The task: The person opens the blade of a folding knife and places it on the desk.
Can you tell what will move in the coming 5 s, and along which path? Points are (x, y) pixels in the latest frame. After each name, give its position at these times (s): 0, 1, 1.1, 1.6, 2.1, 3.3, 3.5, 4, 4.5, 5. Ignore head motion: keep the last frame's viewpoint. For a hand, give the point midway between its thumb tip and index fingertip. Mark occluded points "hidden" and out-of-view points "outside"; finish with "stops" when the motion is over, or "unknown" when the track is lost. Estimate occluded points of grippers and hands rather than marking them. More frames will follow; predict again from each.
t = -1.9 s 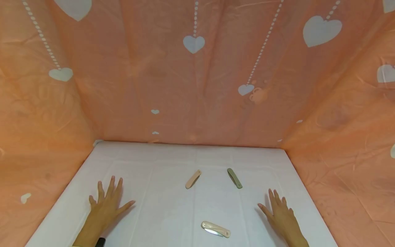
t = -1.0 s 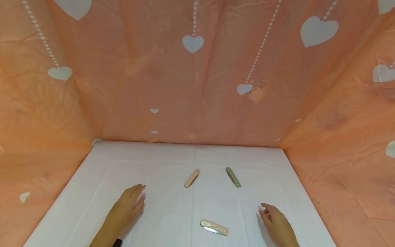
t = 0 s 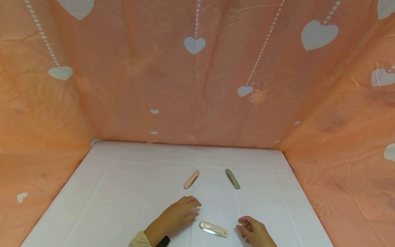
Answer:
cream folding knife: (214, 229) (214, 228) (214, 229) (215, 230) (215, 229) (208, 192) (206, 193) (206, 193) (203, 192) (202, 191)
left hand: (197, 211) (212, 230) (212, 231) (211, 233) (210, 232) (206, 199) (205, 198) (204, 199) (201, 197) (200, 196)
right hand: (234, 225) (219, 230) (218, 231) (218, 234) (217, 229) (207, 200) (206, 201) (207, 201) (203, 202) (206, 201)

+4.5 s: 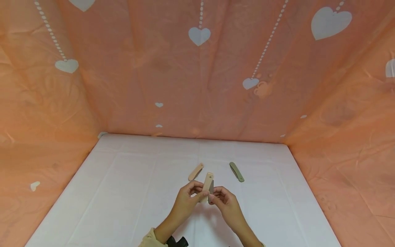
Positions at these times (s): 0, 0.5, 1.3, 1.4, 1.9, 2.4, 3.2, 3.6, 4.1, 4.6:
cream folding knife: (207, 185) (206, 184) (204, 181) (203, 181) (202, 183) (201, 192) (200, 208) (200, 207) (199, 203) (197, 191)
left hand: (205, 190) (204, 189) (198, 186) (198, 186) (195, 187) (192, 194) (192, 207) (191, 207) (189, 200) (186, 189)
right hand: (207, 195) (210, 194) (215, 189) (215, 189) (218, 189) (217, 197) (217, 208) (217, 207) (216, 203) (214, 192)

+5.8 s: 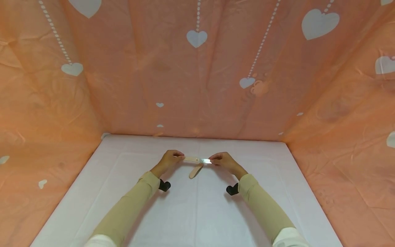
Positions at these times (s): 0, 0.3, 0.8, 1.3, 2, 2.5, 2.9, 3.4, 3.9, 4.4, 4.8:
left hand: (182, 157) (181, 154) (179, 154) (180, 154) (178, 152) (178, 151) (187, 160) (191, 166) (194, 169) stops
right hand: (208, 161) (207, 157) (205, 156) (205, 157) (206, 154) (213, 154) (206, 168) (202, 173) (199, 172) stops

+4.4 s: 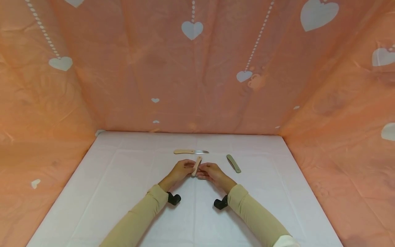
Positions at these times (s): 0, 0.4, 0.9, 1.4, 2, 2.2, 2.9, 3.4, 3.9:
pale pink folding knife: (197, 166) (196, 166) (196, 167) (196, 173) (195, 175) (195, 174) (194, 173) stops
left hand: (193, 167) (192, 165) (192, 167) (192, 173) (192, 176) stops
right hand: (197, 167) (197, 167) (196, 168) (195, 175) (195, 177) (196, 177) (194, 178) (197, 178) (198, 177)

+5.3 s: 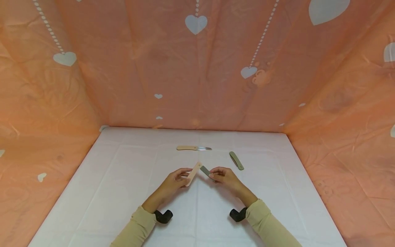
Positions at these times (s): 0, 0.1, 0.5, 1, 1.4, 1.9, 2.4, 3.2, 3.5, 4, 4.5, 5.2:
pale pink folding knife: (195, 171) (195, 171) (196, 173) (196, 176) (197, 182) (197, 188) (197, 195) (197, 190) (196, 183) (196, 174) (195, 166) (194, 157)
left hand: (189, 176) (189, 177) (188, 178) (187, 181) (186, 186) (186, 191) (186, 197) (185, 192) (183, 183) (182, 173) (182, 165) (181, 156)
right hand: (207, 175) (207, 176) (209, 177) (211, 179) (212, 183) (213, 188) (213, 192) (212, 187) (212, 182) (212, 175) (210, 166) (208, 157)

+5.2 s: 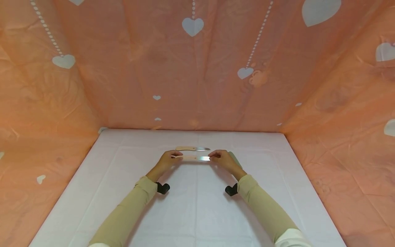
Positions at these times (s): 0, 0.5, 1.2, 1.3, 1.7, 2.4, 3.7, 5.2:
left hand: (180, 157) (179, 155) (179, 153) (179, 153) (179, 153) (179, 153) (216, 157) (228, 159)
right hand: (207, 158) (205, 156) (205, 155) (205, 155) (205, 155) (207, 155) (237, 154) (232, 158)

